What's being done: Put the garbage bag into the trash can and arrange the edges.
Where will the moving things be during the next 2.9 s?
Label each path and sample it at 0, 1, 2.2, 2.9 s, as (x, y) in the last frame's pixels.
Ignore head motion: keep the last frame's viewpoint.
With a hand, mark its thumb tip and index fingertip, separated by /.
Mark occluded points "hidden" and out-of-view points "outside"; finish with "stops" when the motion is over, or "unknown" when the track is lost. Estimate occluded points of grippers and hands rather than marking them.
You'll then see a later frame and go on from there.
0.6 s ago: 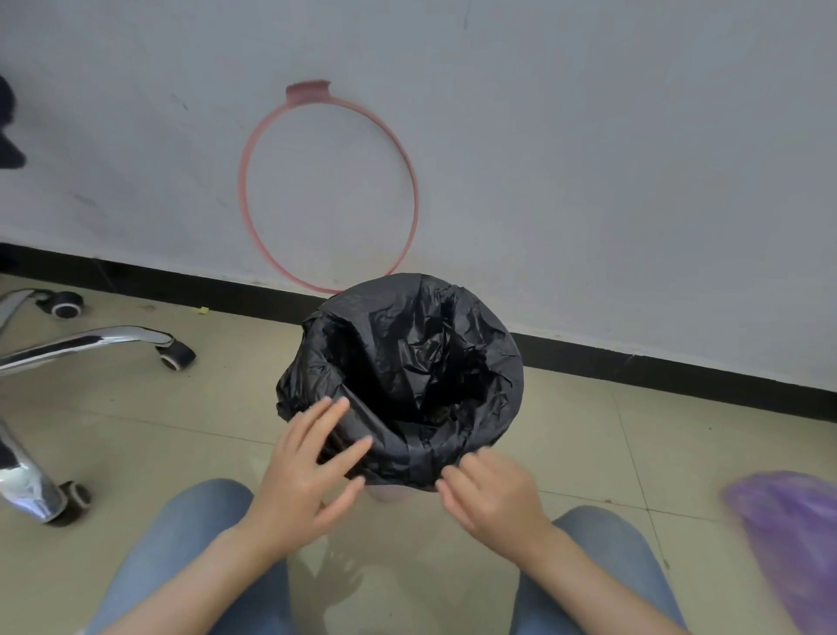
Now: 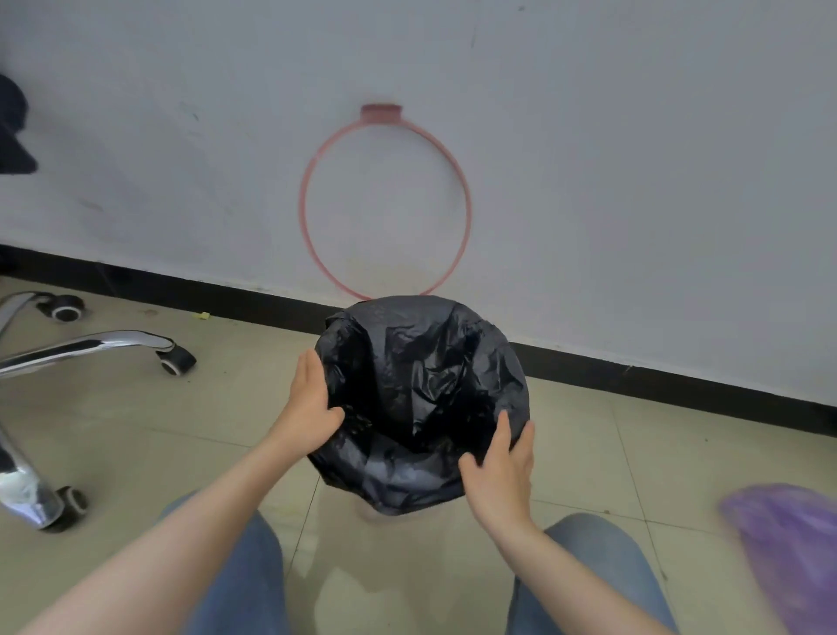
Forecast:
trash can lined with black garbage bag: (418, 399) (405, 412) (413, 416) (410, 421)
pink trash can retaining ring: (386, 209) (386, 209) (395, 222) (399, 394)
left hand: (338, 405)/(319, 344) (411, 498)/(364, 497) (350, 384)/(320, 334) (280, 338)/(317, 340)
right hand: (467, 446)/(504, 404) (436, 416)/(419, 384) (461, 267)/(484, 266) (485, 386)/(469, 366)

